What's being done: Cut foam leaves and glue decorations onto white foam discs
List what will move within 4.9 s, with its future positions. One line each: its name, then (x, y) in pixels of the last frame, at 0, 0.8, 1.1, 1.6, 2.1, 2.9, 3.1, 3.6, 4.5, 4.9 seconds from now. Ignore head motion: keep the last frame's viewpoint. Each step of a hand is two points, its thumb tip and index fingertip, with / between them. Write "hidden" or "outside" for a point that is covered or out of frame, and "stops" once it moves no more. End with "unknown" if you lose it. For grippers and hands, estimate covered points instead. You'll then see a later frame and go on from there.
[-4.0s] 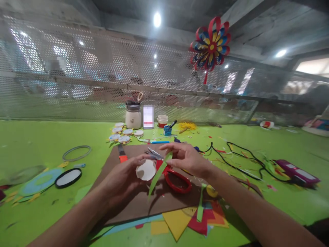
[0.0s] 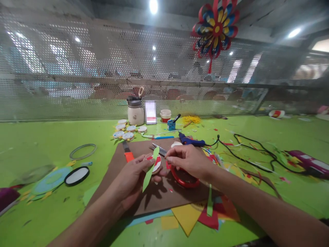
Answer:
green foam leaf strip: (150, 169) (155, 177) (153, 186) (157, 173) (161, 182) (159, 178) (158, 178) (158, 175) (142, 161) (144, 163)
white and red paper cup base: (154, 163) (160, 173) (161, 180) (162, 174) (167, 175) (165, 175) (165, 175) (163, 174) (144, 156) (145, 158)
left hand: (159, 160)/(163, 161) (166, 166)/(168, 167) (169, 172)/(173, 172) (163, 158)/(173, 168) (173, 171)/(172, 165) (171, 171)/(167, 166) (170, 170)/(166, 163) (167, 167)/(164, 166) (143, 152)/(142, 151) (146, 154)/(143, 151)
right hand: (168, 160)/(166, 162) (172, 162)/(163, 147) (175, 168)/(172, 172) (172, 167)/(171, 162) (168, 167)/(172, 166) (168, 161)/(170, 165) (167, 160)/(171, 164) (167, 159)/(169, 162) (186, 145)/(187, 149) (175, 151)/(172, 153)

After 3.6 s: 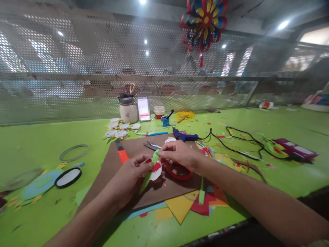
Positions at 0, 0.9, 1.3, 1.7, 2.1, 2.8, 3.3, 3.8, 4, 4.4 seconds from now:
green foam leaf strip: (150, 172) (134, 158) (136, 161) (134, 158) (135, 159) (136, 160) (130, 160) (131, 158) (131, 157) (121, 155)
white and red paper cup base: (155, 169) (136, 153) (137, 156) (135, 153) (137, 156) (137, 156) (132, 154) (132, 153) (131, 151) (122, 149)
white round disc: (170, 141) (170, 141) (170, 141) (170, 141) (168, 142) (169, 138) (166, 150) (172, 138) (171, 138) (170, 142)
left hand: (159, 163)/(156, 162) (135, 150)/(133, 148) (137, 151)/(135, 149) (137, 150)/(134, 148) (138, 149)/(136, 147) (139, 150)/(137, 148) (134, 149)/(130, 147) (134, 149)/(130, 147) (132, 149)/(129, 147) (120, 146)/(114, 142)
right hand: (159, 155)/(161, 158) (178, 140)/(179, 144) (167, 147)/(165, 149) (180, 135)/(179, 137) (169, 147)/(163, 138) (177, 133)/(162, 132) (169, 156)/(160, 143) (173, 142)/(171, 137) (175, 140)/(174, 141) (178, 164)/(172, 154)

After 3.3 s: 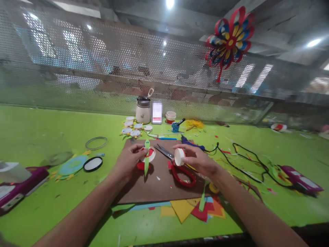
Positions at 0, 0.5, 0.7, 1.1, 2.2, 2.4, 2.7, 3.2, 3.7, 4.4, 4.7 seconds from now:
green foam leaf strip: (147, 158) (148, 157) (147, 156) (138, 153) (121, 160) (121, 158) (126, 163) (119, 163) (119, 164) hidden hidden
white and red paper cup base: (149, 154) (148, 153) (147, 151) (139, 148) (124, 157) (124, 158) (129, 161) (125, 162) (122, 163) hidden hidden
white round disc: (179, 157) (181, 145) (181, 146) (180, 148) stops
orange utility knife: (140, 165) (140, 165) (140, 165) (140, 165) (140, 165) (136, 157) (138, 155) (129, 156) (123, 160) (124, 155) (115, 144)
left hand: (151, 150)/(148, 148) (151, 150)/(147, 148) (149, 149)/(145, 147) (139, 145)/(134, 140) (124, 156)/(121, 147) (125, 156)/(122, 147) (130, 159)/(126, 147) (123, 157)/(120, 154) (116, 152)/(113, 150) (124, 159)/(122, 153) (117, 150)/(114, 144)
right hand: (182, 163)/(174, 149) (182, 149)/(181, 144) (185, 148)/(183, 148) (184, 170)/(179, 160) (150, 161)/(149, 161) (135, 167)/(138, 160) (141, 163)/(140, 151) (132, 164)/(128, 155) (126, 175)/(131, 163) (128, 165)/(131, 160) (118, 155)/(121, 149)

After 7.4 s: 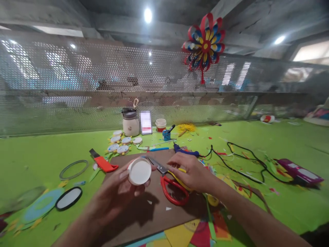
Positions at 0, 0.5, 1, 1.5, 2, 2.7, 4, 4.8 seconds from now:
white round disc: (140, 172) (147, 177) (152, 177) (153, 181) (153, 183) (154, 185) hidden (151, 205)
left hand: (131, 171)/(141, 164) (146, 170)/(153, 173) (139, 163)/(149, 170) (139, 164)/(144, 168) (140, 167)/(146, 174) (150, 194)/(158, 178) unknown
right hand: (169, 169)/(166, 169) (160, 186)/(155, 166) (156, 181)/(153, 165) (160, 177)/(153, 170) (158, 180)/(153, 169) (155, 196)/(149, 176) outside (157, 236)/(155, 232)

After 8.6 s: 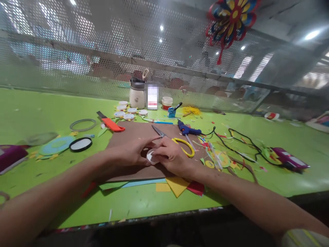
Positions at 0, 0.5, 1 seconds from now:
right hand: (154, 156)/(152, 159) (162, 151)/(157, 151) (162, 154)/(153, 155)

